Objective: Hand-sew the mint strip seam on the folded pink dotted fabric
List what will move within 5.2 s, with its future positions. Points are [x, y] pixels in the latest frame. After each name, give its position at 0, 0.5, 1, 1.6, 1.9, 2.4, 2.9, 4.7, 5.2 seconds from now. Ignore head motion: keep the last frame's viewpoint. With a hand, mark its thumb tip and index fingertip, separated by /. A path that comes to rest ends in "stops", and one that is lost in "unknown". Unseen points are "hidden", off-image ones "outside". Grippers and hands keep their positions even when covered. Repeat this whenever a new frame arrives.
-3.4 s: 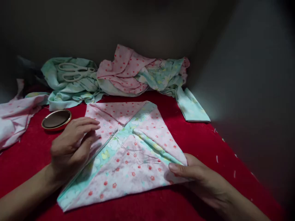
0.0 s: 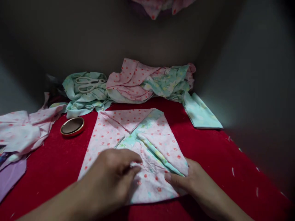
folded pink dotted fabric with mint strips: [132, 147] [134, 154] [133, 152] [131, 150] [131, 151] [131, 150] [131, 150] [131, 153] [131, 154]
sewing needle with pink thread: [135, 165] hidden hidden [156, 174] [153, 174] [153, 173] [153, 172] hidden hidden
left hand: [135, 164]/[139, 168] [125, 139]/[120, 152] [111, 130]/[112, 125] [150, 174]/[155, 184] [147, 174]/[151, 185] [146, 175]/[150, 186] [148, 171]/[152, 182] [165, 186]/[174, 191] unknown
right hand: [163, 175]/[160, 166] [165, 178]/[163, 171] [163, 174]/[163, 169] [167, 177]/[161, 165] [166, 177]/[160, 163] [165, 177]/[159, 161] [166, 177]/[159, 162] [166, 181]/[163, 167] [167, 179]/[164, 167]

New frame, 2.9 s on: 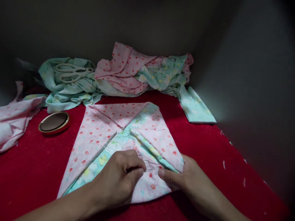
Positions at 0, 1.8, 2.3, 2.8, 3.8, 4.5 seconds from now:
left hand: [141, 170]/[146, 181] [160, 188]/[170, 194] unknown
right hand: [161, 176]/[153, 159] [160, 180]/[158, 165] [161, 178]/[159, 165] [161, 179]/[157, 165] [161, 177]/[159, 164] [164, 177]/[158, 162]

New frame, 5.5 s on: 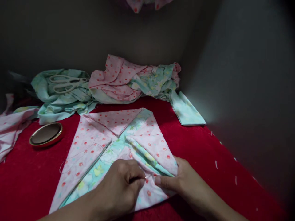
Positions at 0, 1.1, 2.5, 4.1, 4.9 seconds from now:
folded pink dotted fabric with mint strips: [117, 155] [118, 153] [118, 161] [118, 166] [127, 157]
sewing needle with pink thread: [147, 178] [146, 179] hidden [111, 145] [127, 164]
left hand: [142, 180]/[145, 191] [144, 182]/[151, 192] [155, 192]/[164, 197] [104, 150]/[106, 152] [127, 161]/[115, 178]
right hand: [159, 185]/[153, 169] [158, 182]/[153, 166] [153, 188]/[150, 173] [158, 187]/[153, 174] [158, 186]/[153, 172]

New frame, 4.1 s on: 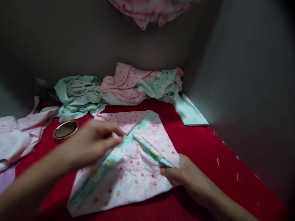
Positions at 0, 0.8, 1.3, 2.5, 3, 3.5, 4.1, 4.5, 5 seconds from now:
folded pink dotted fabric with mint strips: [127, 157] [135, 149] [128, 145] [133, 134] [128, 152] [128, 152] [129, 152] [128, 151] [129, 149]
sewing needle with pink thread: [123, 136] [136, 152] [148, 165] hidden [158, 171] [157, 172] [157, 172] stops
left hand: [117, 140]/[119, 142] [136, 149]/[127, 163] [151, 167]/[140, 178] unknown
right hand: [162, 174]/[158, 164] [162, 173]/[157, 163] [164, 176]/[156, 163] [172, 179]/[162, 156] [168, 174]/[162, 157] [166, 172]/[163, 158] [168, 173]/[163, 158] [166, 173]/[160, 156] [165, 174]/[158, 159]

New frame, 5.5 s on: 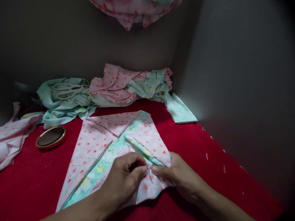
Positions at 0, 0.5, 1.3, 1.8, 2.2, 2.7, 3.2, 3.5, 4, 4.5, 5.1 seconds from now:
folded pink dotted fabric with mint strips: [117, 153] [118, 157] [117, 157] [118, 159] [118, 160] [118, 154] [119, 160] [118, 161] [119, 163] [120, 158] [119, 158]
sewing needle with pink thread: [149, 167] hidden hidden hidden hidden hidden [106, 130] [83, 119] [121, 151] [149, 175] [152, 175]
left hand: [144, 167]/[147, 170] [151, 175]/[156, 180] [150, 173]/[154, 182] unknown
right hand: [152, 175]/[150, 162] [150, 177]/[149, 164] [151, 177]/[149, 166] [154, 176]/[152, 168] [154, 175]/[152, 167] [155, 175]/[151, 166] [156, 176]/[153, 167] [156, 176]/[153, 167] [172, 193]/[161, 168] [165, 180]/[158, 161] [162, 177]/[158, 159]

